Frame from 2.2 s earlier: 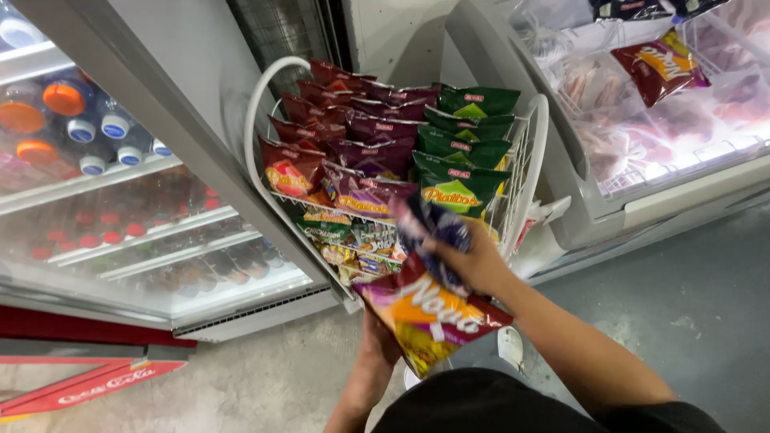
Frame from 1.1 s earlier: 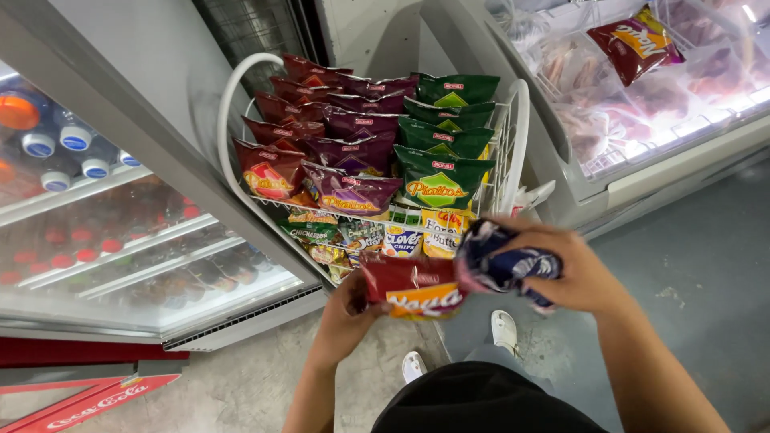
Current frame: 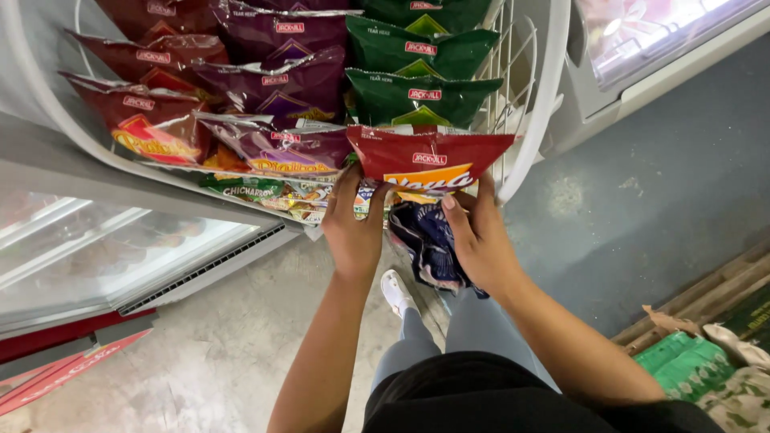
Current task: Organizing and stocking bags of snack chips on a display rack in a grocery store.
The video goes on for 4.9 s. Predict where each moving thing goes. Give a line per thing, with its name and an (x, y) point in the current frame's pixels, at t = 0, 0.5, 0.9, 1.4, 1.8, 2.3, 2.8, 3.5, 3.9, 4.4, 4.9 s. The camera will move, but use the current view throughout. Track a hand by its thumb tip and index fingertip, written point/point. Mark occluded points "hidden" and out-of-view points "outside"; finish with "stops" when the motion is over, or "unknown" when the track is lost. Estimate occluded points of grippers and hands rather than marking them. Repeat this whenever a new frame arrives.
red Nova chip bag: (427, 165) (418, 164) (412, 156) (406, 160) (381, 161) (405, 170) (397, 168) (436, 161) stops
navy leaf-patterned cloth: (430, 244) (421, 237) (419, 229) (416, 230) (401, 231) (419, 242) (421, 242) (484, 296) (576, 166) (560, 160) (734, 123)
left hand: (386, 185)/(361, 169) (342, 180)/(307, 155) (316, 162)/(248, 140) (318, 165)/(258, 135) (301, 169)/(242, 138) (354, 186)/(302, 142) (367, 174)/(338, 134) (365, 187)/(331, 148) (437, 94)/(423, 30) (501, 104)/(496, 82) outside
right hand: (450, 197)/(467, 163) (441, 184)/(445, 162) (436, 176)/(444, 146) (431, 180)/(444, 146) (407, 179)/(416, 149) (431, 192)/(442, 166) (415, 192)/(422, 161) (471, 263)/(465, 195) (555, 121)/(533, 104) (524, 132)/(517, 118) (735, 71)/(705, 72)

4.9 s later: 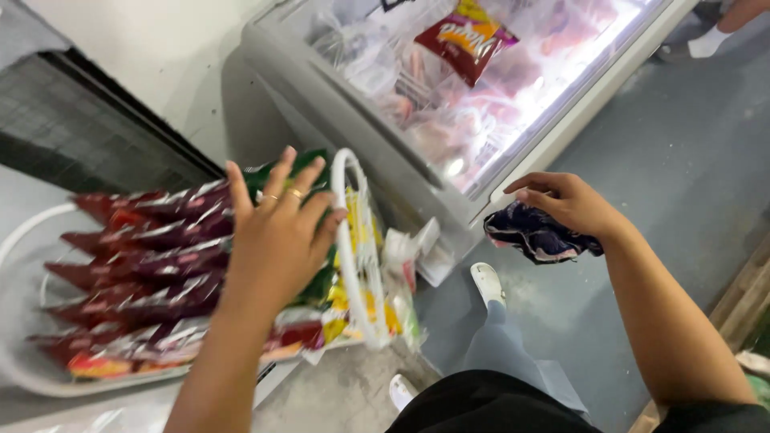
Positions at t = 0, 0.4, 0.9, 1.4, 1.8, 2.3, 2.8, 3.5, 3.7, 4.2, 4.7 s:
navy leaf-patterned cloth: (537, 233) (574, 134) (601, 111) (589, 49) outside outside (451, 127) (497, 352) (506, 313) (575, 177) (627, 100)
navy and yellow Piattos cheese bag: hidden outside outside outside outside outside (457, 236) (479, 397) (552, 382) (665, 237) (601, 189)
left hand: (340, 214)/(328, 202) outside outside/(333, 27) (366, 8)/(353, 0) outside (514, 67)/(411, 10) (451, 247)/(389, 203) (450, 331)/(440, 306) (491, 305)/(477, 293) (555, 231)/(543, 247) (522, 211)/(517, 213)
right hand: (519, 199)/(506, 197) (577, 97)/(551, 108) (596, 76)/(573, 93) outside/(552, 29) outside (487, 52)/outside (445, 160)/(407, 74) (517, 354)/(495, 261) (508, 339)/(513, 245) (572, 197)/(589, 135) (643, 112)/(608, 34)

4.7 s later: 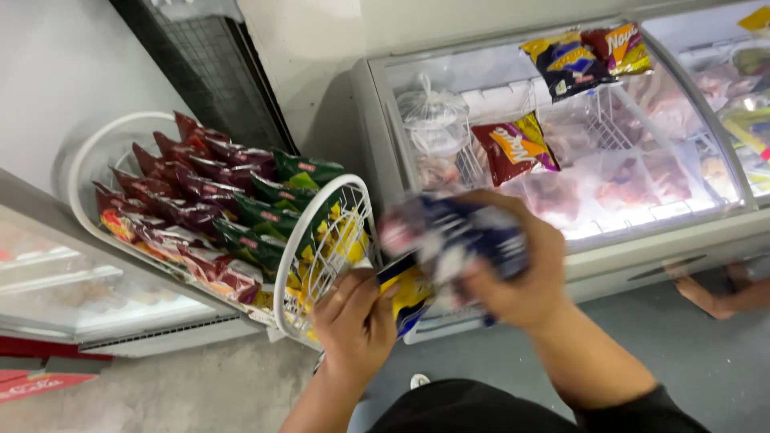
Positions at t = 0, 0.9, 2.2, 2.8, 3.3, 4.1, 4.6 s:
navy leaf-patterned cloth: (457, 244) (442, 261) (508, 229) (454, 257) (383, 229) (444, 216) (476, 183)
navy and yellow Piattos cheese bag: (405, 295) (333, 275) (403, 303) (405, 304) (385, 308) (391, 292) (399, 287)
left hand: (383, 287)/(377, 286) (222, 281)/(222, 258) (391, 294)/(376, 270) (387, 280)/(380, 258) (369, 268)/(366, 268) (361, 259)/(358, 255) (336, 227)/(329, 209)
right hand: (459, 258)/(471, 193) (489, 273)/(442, 259) (494, 276)/(503, 204) (467, 290)/(444, 238) (394, 265)/(407, 208) (441, 235)/(459, 210) (467, 204)/(474, 185)

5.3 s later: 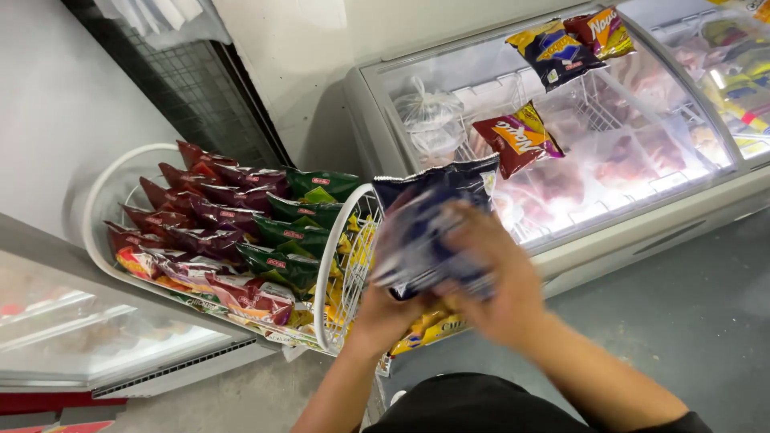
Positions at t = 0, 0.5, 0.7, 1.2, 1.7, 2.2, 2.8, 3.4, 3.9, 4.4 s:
navy leaf-patterned cloth: (430, 247) (403, 266) (416, 207) (406, 253) (460, 257) (404, 294) (384, 251) (406, 257) (399, 310) (412, 290)
navy and yellow Piattos cheese bag: (439, 204) (386, 208) (393, 258) (362, 235) (380, 255) (381, 249) (373, 299) (356, 296) (355, 282) (368, 322)
left hand: (434, 297)/(413, 248) (396, 274)/(370, 227) (413, 287)/(393, 246) (385, 284)/(359, 253) (382, 284)/(342, 247) (356, 299)/(373, 258) (345, 291)/(378, 267) (335, 288)/(378, 265) (331, 287)/(371, 266) (336, 297)/(367, 271)
right hand: (442, 281)/(455, 231) (412, 315)/(405, 265) (415, 252)/(423, 199) (415, 284)/(421, 236) (442, 285)/(430, 238) (419, 327)/(415, 277) (394, 292)/(399, 238) (423, 295)/(434, 263) (408, 353)/(409, 267) (409, 372)/(392, 318)

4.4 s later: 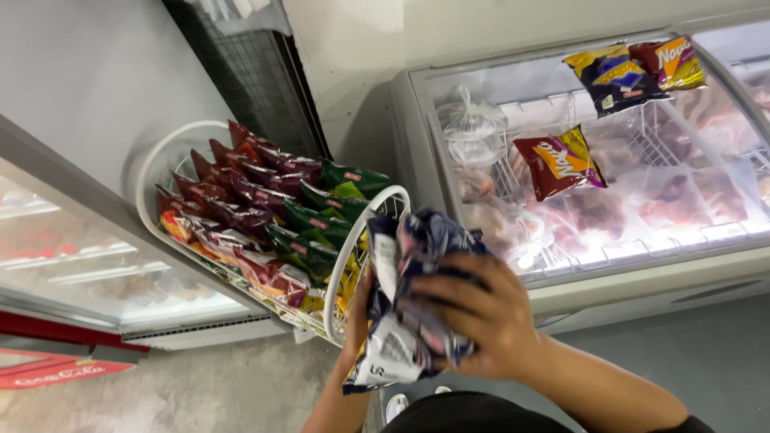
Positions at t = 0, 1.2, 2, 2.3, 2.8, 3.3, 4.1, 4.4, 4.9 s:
navy leaf-patterned cloth: (436, 277) (412, 312) (455, 276) (464, 296) (416, 265) (480, 265) (420, 343) (406, 321) (401, 335)
navy and yellow Piattos cheese bag: (387, 307) (395, 272) (382, 259) (374, 253) (359, 238) (389, 238) (357, 244) (367, 269) (347, 284)
left hand: (361, 278)/(393, 259) (361, 275)/(391, 264) (396, 286)/(360, 242) (402, 293)/(370, 251) (390, 282)/(367, 248) (397, 277)/(371, 244) (317, 279)/(376, 248) (354, 281)/(388, 259) (297, 308)/(356, 275)
right hand: (422, 352)/(413, 299) (408, 354)/(394, 350) (431, 301)/(439, 242) (437, 318)/(447, 256) (413, 306)/(395, 264) (459, 311)/(456, 277) (443, 405)/(421, 384) (392, 378)/(365, 346) (390, 385)/(362, 356)

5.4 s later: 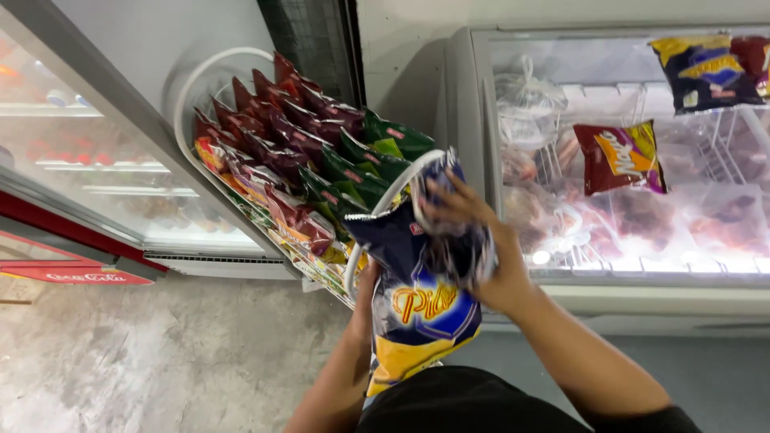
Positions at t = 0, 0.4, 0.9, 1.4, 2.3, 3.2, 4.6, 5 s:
navy leaf-patterned cloth: (454, 223) (450, 299) (553, 173) (469, 82) (460, 141) (440, 146) (424, 142) (415, 116)
navy and yellow Piattos cheese bag: (415, 289) (395, 252) (360, 219) (382, 89) (361, 126) (389, 141) (381, 152) (373, 151)
left hand: (367, 254)/(412, 244) (365, 267)/(416, 263) (297, 237)/(342, 206) (346, 75)/(324, 23) (354, 149)/(326, 125) (369, 214)/(349, 151) (340, 180)/(346, 169) (371, 188)/(357, 122)
right hand: (437, 242)/(434, 199) (433, 352)/(411, 322) (547, 156)/(540, 144) (432, 43)/(431, 32) (423, 146)/(431, 153) (414, 150)/(414, 143) (398, 143)/(397, 107) (405, 150)/(371, 89)

